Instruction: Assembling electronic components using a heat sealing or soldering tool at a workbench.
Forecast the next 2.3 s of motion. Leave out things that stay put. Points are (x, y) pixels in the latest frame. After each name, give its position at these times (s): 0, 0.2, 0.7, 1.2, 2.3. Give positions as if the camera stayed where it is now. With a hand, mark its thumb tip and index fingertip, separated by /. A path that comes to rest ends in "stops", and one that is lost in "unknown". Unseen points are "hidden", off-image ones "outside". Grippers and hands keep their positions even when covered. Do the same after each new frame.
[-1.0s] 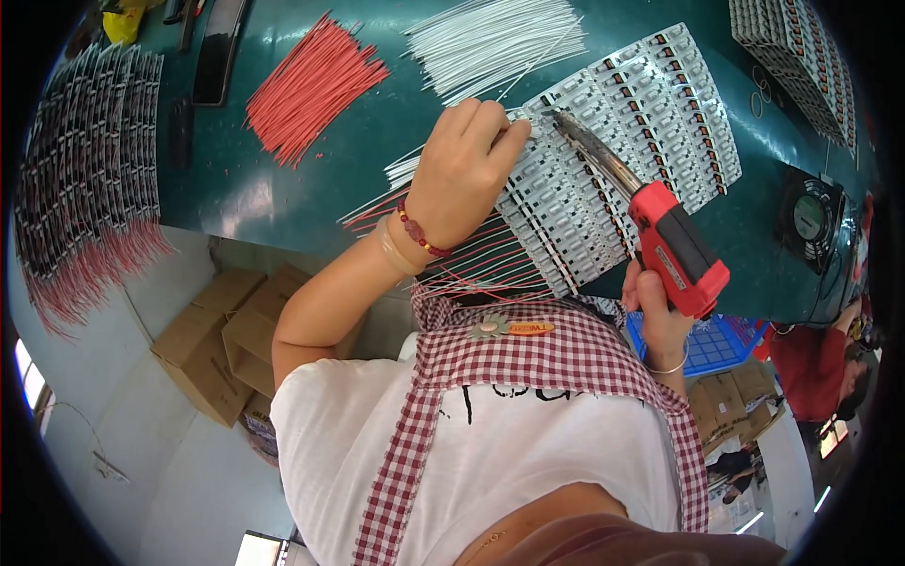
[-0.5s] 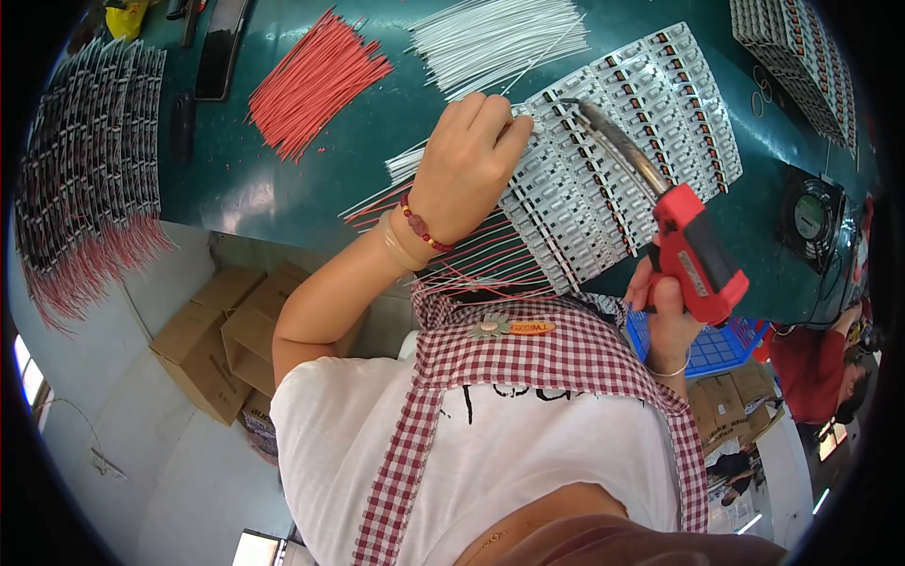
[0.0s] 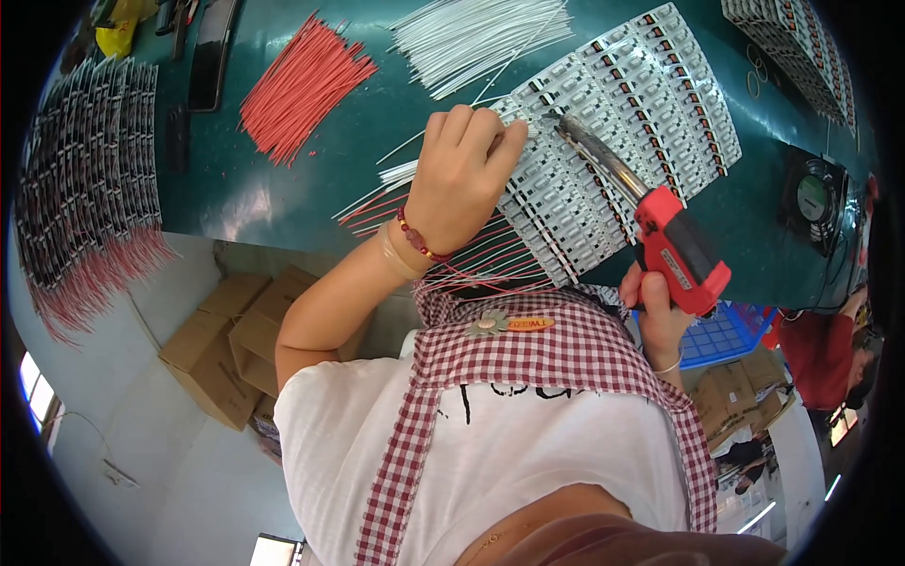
red and black soldering gun: (663, 231) (655, 232) (650, 234) (658, 236) (658, 249)
small bunch of white wires: (416, 170) (417, 170) (418, 174) (418, 176) (427, 189)
left hand: (499, 155)/(522, 125) (494, 153)/(524, 124) (498, 153)/(523, 124) (501, 150)/(524, 123) (509, 165)/(535, 137)
right hand: (653, 274)/(642, 235) (635, 270)/(633, 242) (625, 276)/(624, 256) (632, 277)/(633, 242) (633, 285)/(639, 248)

